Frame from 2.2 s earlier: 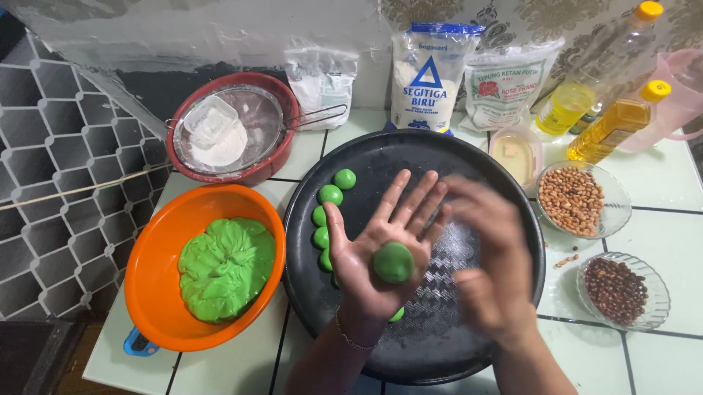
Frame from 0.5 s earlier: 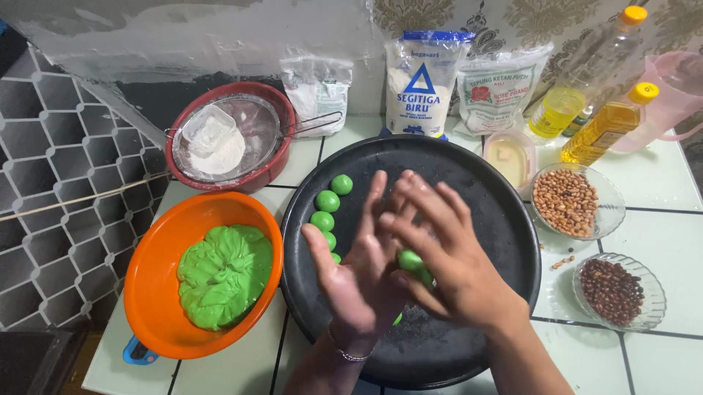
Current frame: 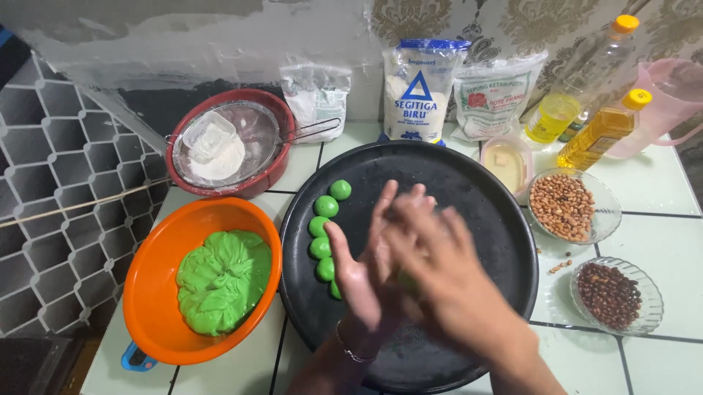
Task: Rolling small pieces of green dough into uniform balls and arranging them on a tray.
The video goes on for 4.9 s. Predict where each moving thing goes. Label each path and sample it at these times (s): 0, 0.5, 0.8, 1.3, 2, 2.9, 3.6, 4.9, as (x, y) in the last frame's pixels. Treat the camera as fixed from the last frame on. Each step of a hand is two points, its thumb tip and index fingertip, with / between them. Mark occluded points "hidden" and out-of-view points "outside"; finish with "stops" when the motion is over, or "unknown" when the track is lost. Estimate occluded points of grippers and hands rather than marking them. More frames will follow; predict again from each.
green dough ball: (405, 280) (394, 273) (388, 270) (419, 262) hidden (401, 270) hidden hidden
left hand: (328, 225)/(392, 183) (355, 218)/(418, 188) (331, 209)/(418, 182) (315, 221)/(394, 180) (360, 225)/(431, 195) (331, 213)/(415, 187) (360, 225)/(426, 196) (338, 224)/(401, 190)
right hand: (401, 289)/(385, 233) (372, 317)/(345, 267) (507, 280)/(475, 212) (400, 254)/(393, 209) (372, 317)/(333, 285) (449, 243)/(421, 221) (353, 343)/(328, 289) (373, 290)/(351, 254)

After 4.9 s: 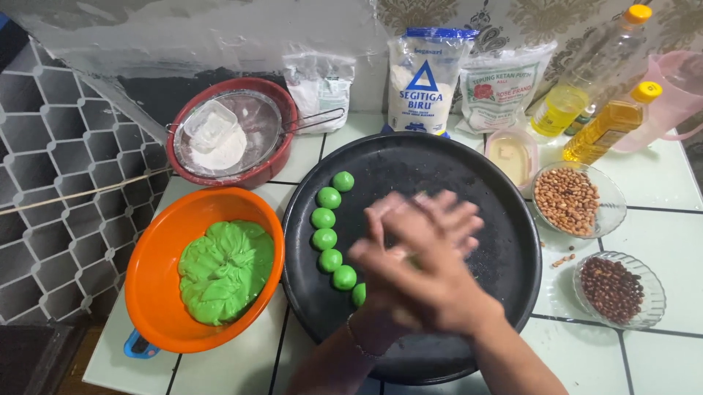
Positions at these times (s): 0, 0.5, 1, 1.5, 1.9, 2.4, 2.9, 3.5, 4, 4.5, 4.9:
green dough ball: hidden (422, 270) (419, 269) (416, 275) (414, 280) (401, 274) (413, 270) (429, 266) (417, 275) (404, 272) hidden
left hand: (343, 218)/(408, 184) (356, 210)/(445, 186) (320, 221)/(385, 175) (326, 214)/(399, 174) (342, 207)/(418, 178) (341, 205)/(415, 177) (374, 213)/(422, 188) (355, 211)/(441, 196) (347, 205)/(428, 180) (350, 203)/(423, 179) (358, 201)/(432, 183)
right hand: (381, 284)/(359, 248) (396, 282)/(384, 227) (396, 275)/(383, 223) (380, 313)/(361, 253) (394, 288)/(374, 241) (374, 334)/(348, 270) (381, 283)/(340, 273) (398, 267)/(396, 207) (393, 286)/(382, 230) (382, 319)/(352, 271) (394, 307)/(361, 251)

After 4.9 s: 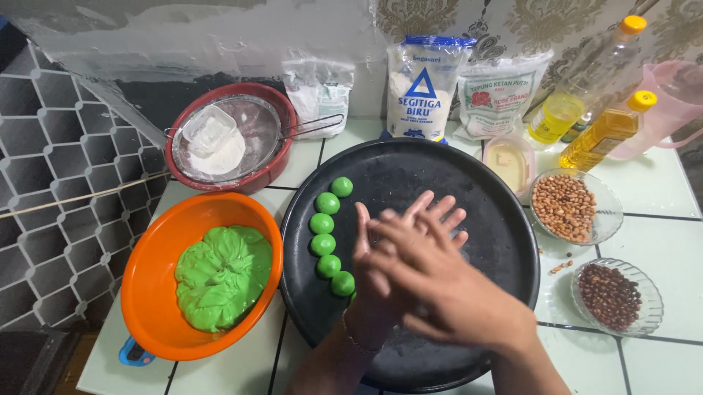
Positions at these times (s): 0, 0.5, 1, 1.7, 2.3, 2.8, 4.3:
left hand: (357, 207)/(431, 189) (358, 217)/(426, 194) (350, 221)/(428, 191) (355, 209)/(427, 188) (341, 220)/(426, 189) (374, 215)/(445, 196) (351, 218)/(436, 190)
right hand: (394, 314)/(361, 257) (362, 335)/(335, 287) (376, 301)/(364, 250) (414, 325)/(381, 252) (379, 290)/(362, 254) (397, 289)/(394, 231) (381, 281)/(356, 263)

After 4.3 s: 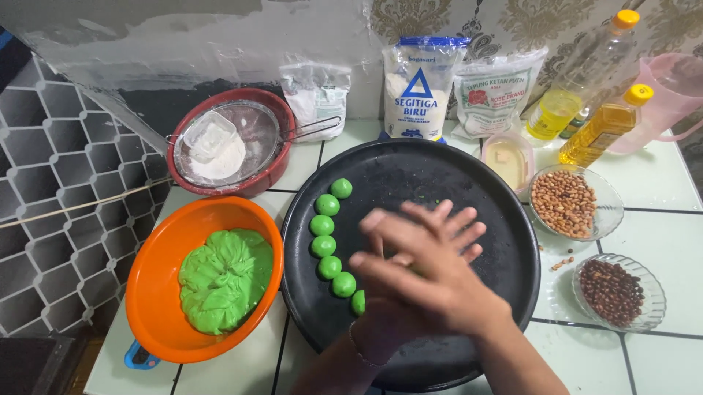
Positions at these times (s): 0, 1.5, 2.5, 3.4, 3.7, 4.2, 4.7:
green dough ball: hidden (401, 271) (414, 301) (376, 262) (371, 264) (364, 260) (393, 276)
left hand: (349, 219)/(432, 190) (337, 209)/(418, 186) (357, 203)/(448, 203) (295, 209)/(377, 171) (292, 208)/(374, 169) (289, 209)/(362, 167) (338, 216)/(404, 178)
right hand: (379, 281)/(354, 264) (492, 276)/(434, 214) (532, 314)/(403, 253) (442, 274)/(384, 208) (434, 281)/(381, 213) (436, 286)/(376, 221) (382, 292)/(356, 229)

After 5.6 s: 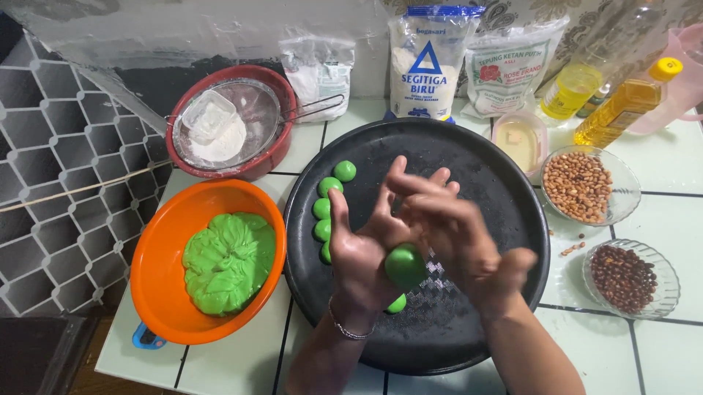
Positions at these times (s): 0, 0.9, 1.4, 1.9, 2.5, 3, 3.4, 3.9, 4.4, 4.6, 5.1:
green dough ball: (404, 266) (381, 254) (373, 253) (358, 248) (367, 252) (346, 241) (349, 242) (323, 243) (340, 247) (357, 253) (362, 255)
left hand: (332, 189)/(403, 156) (305, 182)/(378, 148) (295, 183)/(368, 143) (270, 188)/(337, 137) (283, 188)/(355, 144) (254, 197)/(316, 140) (258, 196)/(319, 141) (220, 222)/(267, 151) (238, 216)/(291, 148) (256, 210)/(319, 146) (268, 202)/(336, 146)
right hand: (532, 257)/(415, 209) (450, 267)/(383, 222) (429, 262)/(369, 229) (414, 277)/(365, 211) (409, 270)/(362, 230) (390, 275)/(358, 202) (391, 270)/(353, 218) (371, 275)/(346, 211) (376, 272)/(341, 219) (397, 249)/(345, 227) (400, 257)/(352, 225)

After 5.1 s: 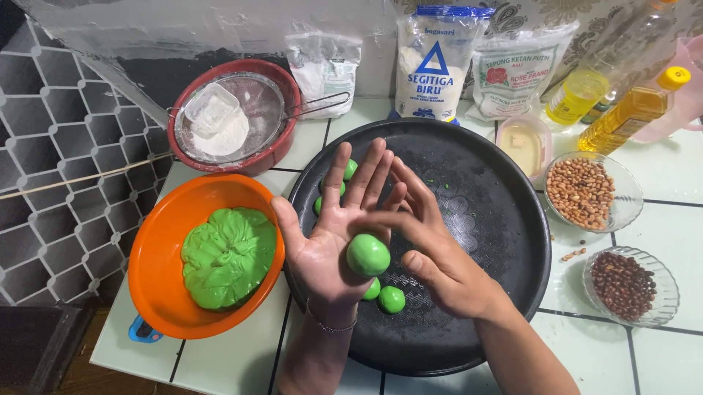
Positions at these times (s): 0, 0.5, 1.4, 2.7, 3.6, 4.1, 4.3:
green dough ball: (368, 255) (362, 253) (349, 236) (345, 239) (358, 241) (354, 233) (352, 234)
left hand: (274, 198)/(345, 144) (266, 196)/(341, 142) (264, 191)/(323, 144) (245, 203)/(308, 142) (277, 196)/(331, 151) (268, 200)/(316, 156) (272, 195)/(323, 154)
right hand: (411, 258)/(360, 224) (413, 260)/(361, 225) (370, 293)/(353, 218) (383, 285)/(354, 204) (360, 283)/(348, 220) (354, 285)/(339, 238) (354, 290)/(334, 246)

